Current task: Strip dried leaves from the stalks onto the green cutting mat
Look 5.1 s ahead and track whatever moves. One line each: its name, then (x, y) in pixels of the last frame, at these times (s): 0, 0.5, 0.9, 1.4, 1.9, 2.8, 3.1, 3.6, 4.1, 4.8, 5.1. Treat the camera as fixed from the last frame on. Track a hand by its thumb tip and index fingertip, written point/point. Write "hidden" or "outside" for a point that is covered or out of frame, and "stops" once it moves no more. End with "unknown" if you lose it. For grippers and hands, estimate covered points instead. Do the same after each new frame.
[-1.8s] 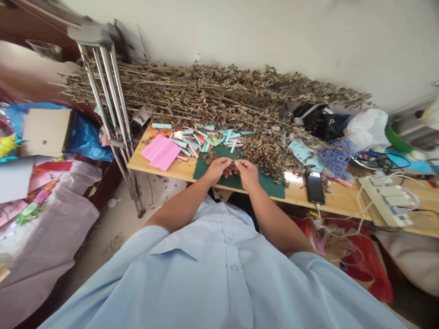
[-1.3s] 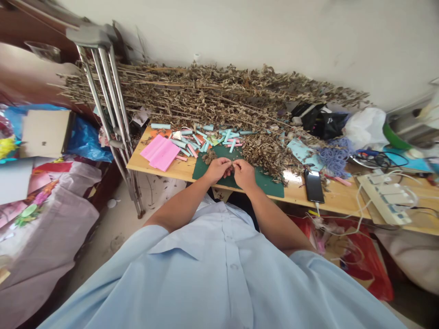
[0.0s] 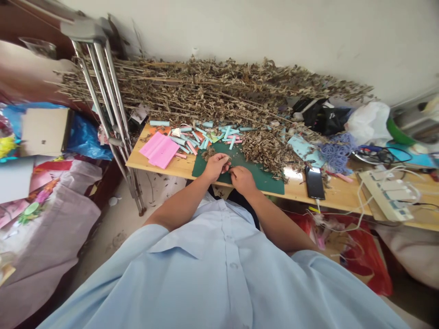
right hand: (234, 172)/(229, 172) (234, 162)/(230, 157) (233, 161)/(234, 156) (234, 162)/(233, 160) (234, 164)/(235, 160) (239, 163)/(237, 161) (239, 163)/(237, 163) (237, 166)/(233, 164) (235, 165)/(233, 160) (234, 166)/(232, 167) (237, 164)/(234, 165)

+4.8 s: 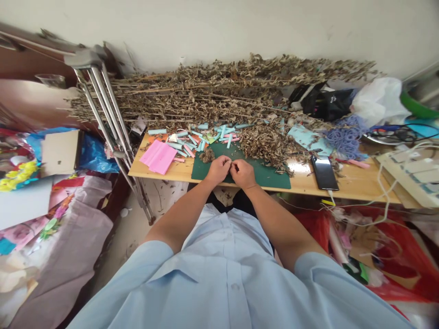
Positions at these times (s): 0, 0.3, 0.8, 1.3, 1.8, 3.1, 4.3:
right hand: (232, 165)/(231, 166) (235, 163)/(233, 163) (235, 162)/(233, 163) (235, 164)/(229, 162) (235, 163)/(234, 156) (235, 189)/(233, 187) (233, 163)/(233, 163)

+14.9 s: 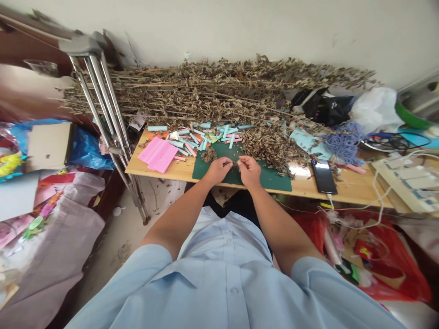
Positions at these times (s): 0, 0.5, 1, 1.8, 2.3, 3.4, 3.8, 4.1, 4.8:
left hand: (232, 165)/(233, 166) (230, 163)/(231, 164) (227, 165)/(231, 162) (230, 167)/(232, 160) (232, 165)/(234, 160) (231, 165)/(226, 148) (231, 169)/(227, 148) (232, 168)/(234, 155) (233, 165)/(234, 167)
right hand: (239, 162)/(239, 158) (241, 162)/(238, 158) (233, 170)/(233, 163) (236, 164)/(235, 163) (234, 165)/(231, 165) (234, 166)/(232, 165) (229, 165)/(224, 156) (231, 164)/(227, 156) (235, 161)/(235, 159)

